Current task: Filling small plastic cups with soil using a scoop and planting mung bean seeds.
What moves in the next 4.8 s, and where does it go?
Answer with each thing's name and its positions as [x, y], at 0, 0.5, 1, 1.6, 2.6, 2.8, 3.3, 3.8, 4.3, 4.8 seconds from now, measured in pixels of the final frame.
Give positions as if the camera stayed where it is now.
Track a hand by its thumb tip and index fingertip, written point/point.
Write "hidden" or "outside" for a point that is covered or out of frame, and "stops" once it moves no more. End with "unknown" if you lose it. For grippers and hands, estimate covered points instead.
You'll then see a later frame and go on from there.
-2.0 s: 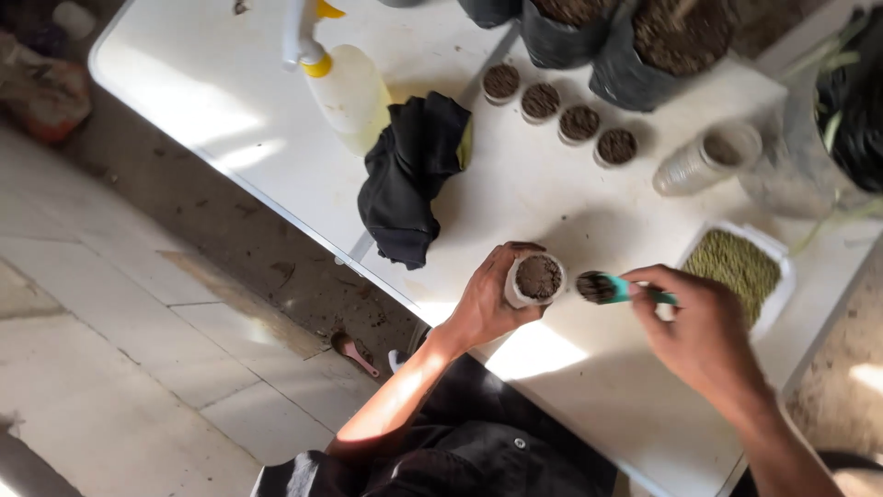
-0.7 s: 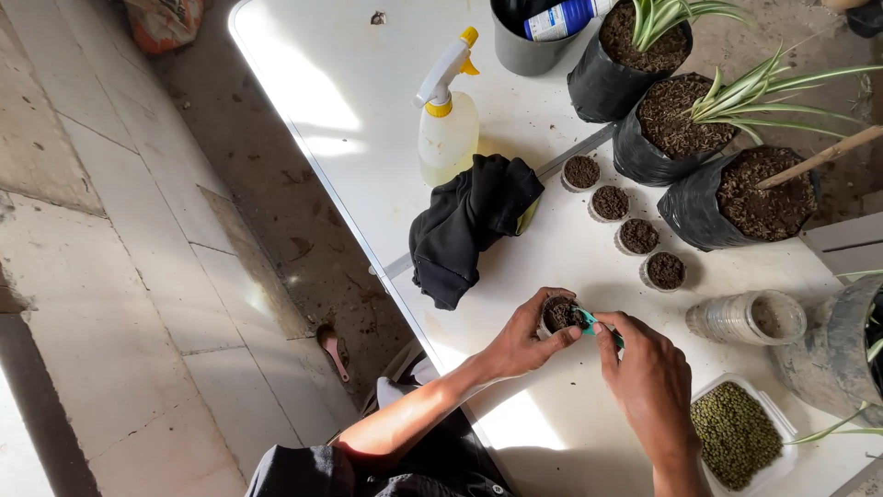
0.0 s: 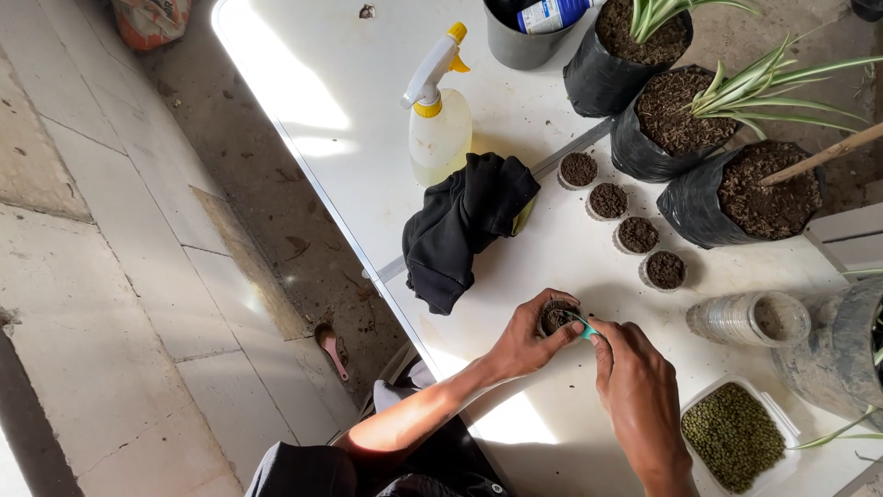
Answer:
teal plastic scoop: [584, 327] [592, 334] [585, 323] [583, 307] [583, 313] [584, 314] [581, 313] [584, 312] [585, 315] [575, 325]
left hand: [582, 325]/[578, 310] [580, 331]/[591, 318] [578, 329]/[586, 304] [555, 307]/[568, 294] [556, 316]/[570, 294] [564, 318]/[570, 297] [570, 320]/[568, 299] [560, 320]/[568, 301] [560, 340]/[559, 295] [558, 358]/[552, 302]
right hand: [598, 342]/[592, 319] [614, 354]/[605, 326] [620, 353]/[605, 328] [609, 329]/[598, 304] [602, 326]/[598, 311] [604, 326]/[598, 311] [600, 325]/[595, 309] [603, 325]/[599, 309] [607, 341]/[584, 310] [587, 360]/[575, 324]

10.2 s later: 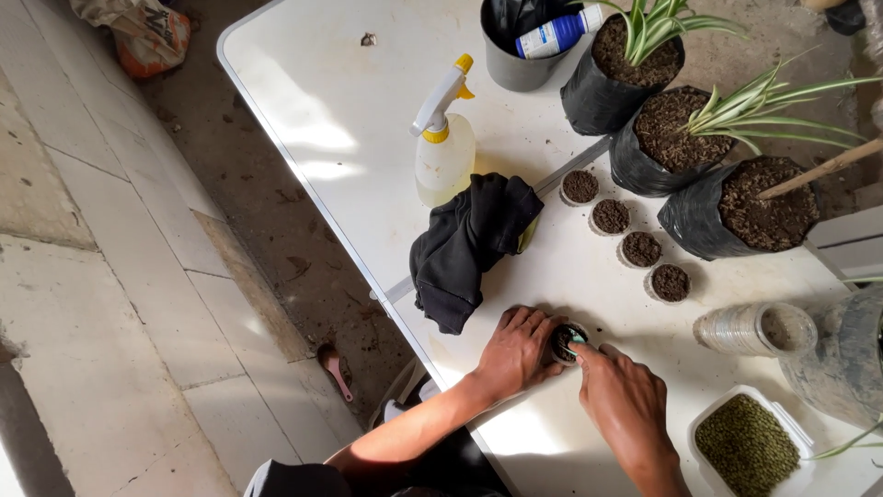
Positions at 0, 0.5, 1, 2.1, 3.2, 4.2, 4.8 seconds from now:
small clear plastic cup of soil: [567, 342] [567, 344] [562, 340] [557, 335] [569, 334] [587, 356] [610, 399]
teal plastic scoop: [575, 341] [576, 341] [594, 344] [571, 339] [578, 346] [605, 365] [623, 412]
left hand: [567, 370]/[561, 320] [564, 371]/[562, 316] [567, 361]/[556, 319] [559, 366]/[548, 315] [567, 364]/[557, 317] [583, 387]/[579, 331] [599, 423]/[608, 369]
right hand: [594, 375]/[576, 345] [598, 375]/[577, 347] [613, 375]/[597, 340] [577, 363]/[572, 348] [587, 370]/[578, 353] [612, 397]/[602, 372] [623, 437]/[621, 416]

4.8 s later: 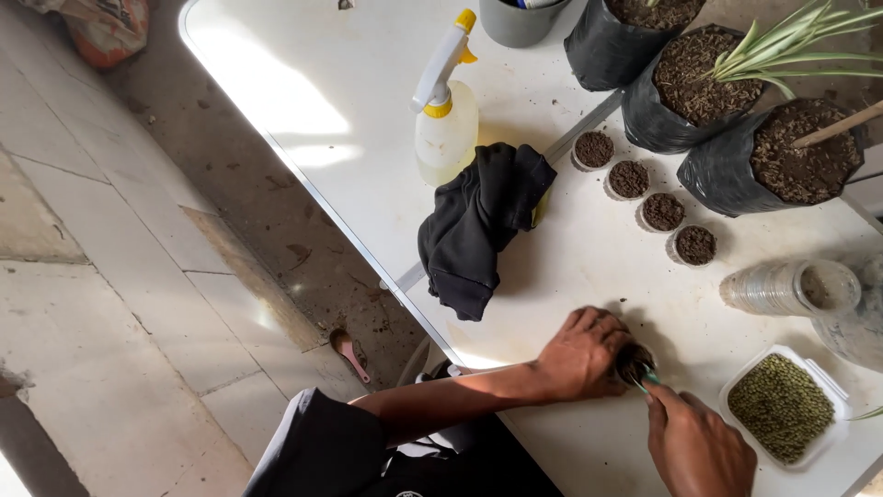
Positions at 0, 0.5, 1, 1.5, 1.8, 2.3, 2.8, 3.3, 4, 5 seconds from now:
small clear plastic cup of soil: [633, 364] [677, 415] [677, 418] [612, 388] [603, 392] [601, 388] [651, 426] outside outside outside
teal plastic scoop: [648, 377] [641, 383] [634, 388] [627, 394] [615, 398] [612, 399] [674, 450] outside outside outside
left hand: [624, 389]/[629, 334] [659, 438]/[677, 391] [664, 442]/[676, 393] [602, 416]/[615, 363] [603, 419]/[596, 368] [597, 418]/[591, 365] [633, 450]/[654, 403] outside outside/[739, 495] outside

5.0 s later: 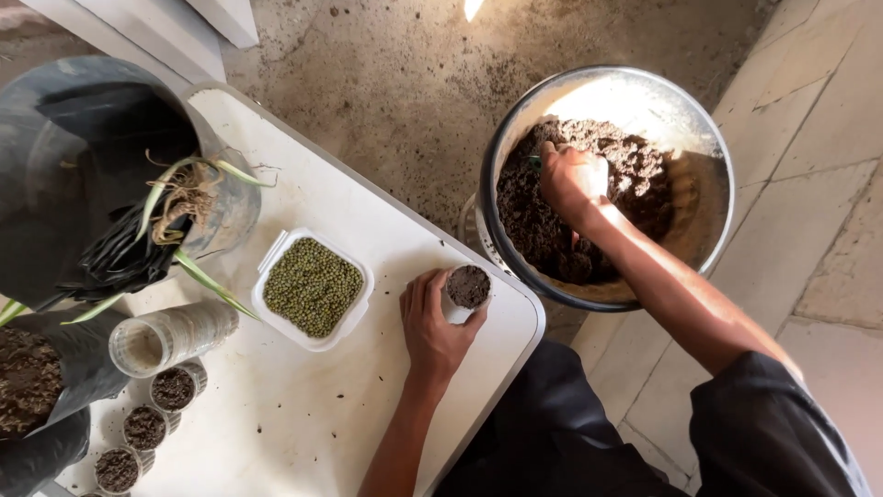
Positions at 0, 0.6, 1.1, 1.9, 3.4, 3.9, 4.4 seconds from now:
small clear plastic cup of soil: [465, 291] [460, 289] [454, 287] [439, 280] stops
teal plastic scoop: [535, 160] [525, 180] [543, 169] [440, 273] [464, 251] [476, 252] [475, 254]
left hand: [484, 301]/[452, 273] [484, 296]/[447, 270] [479, 296]/[441, 264] [451, 295]/[414, 257] [452, 282]/[436, 254] [455, 275]/[437, 254] [454, 265]/[437, 254]
right hand: [555, 176]/[559, 172] [530, 186]/[528, 189] [550, 177]/[543, 178] [474, 270]/[457, 267] [507, 258]/[468, 247] [518, 264]/[479, 260] [510, 272]/[477, 266]

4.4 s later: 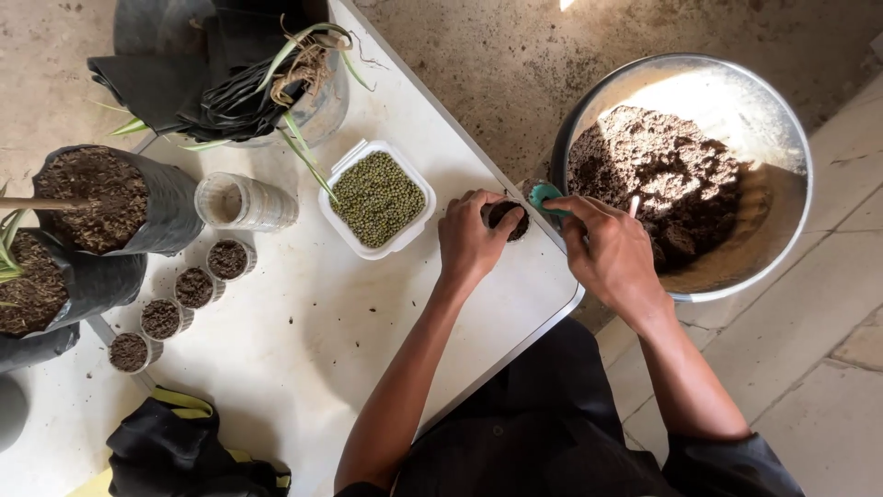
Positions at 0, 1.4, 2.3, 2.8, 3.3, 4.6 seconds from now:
teal plastic scoop: [549, 199] [619, 133] [607, 152] [612, 158] [620, 149] [588, 173]
left hand: [519, 211]/[502, 201] [521, 225]/[509, 218] [515, 222]/[510, 212] [534, 163]/[531, 136] [512, 170]/[504, 146] [494, 204]/[493, 204]
right hand: [578, 223]/[547, 211] [623, 143]/[622, 141] [617, 172]/[619, 170] [622, 160]/[624, 161] [628, 153]/[624, 155] [605, 172]/[598, 181]

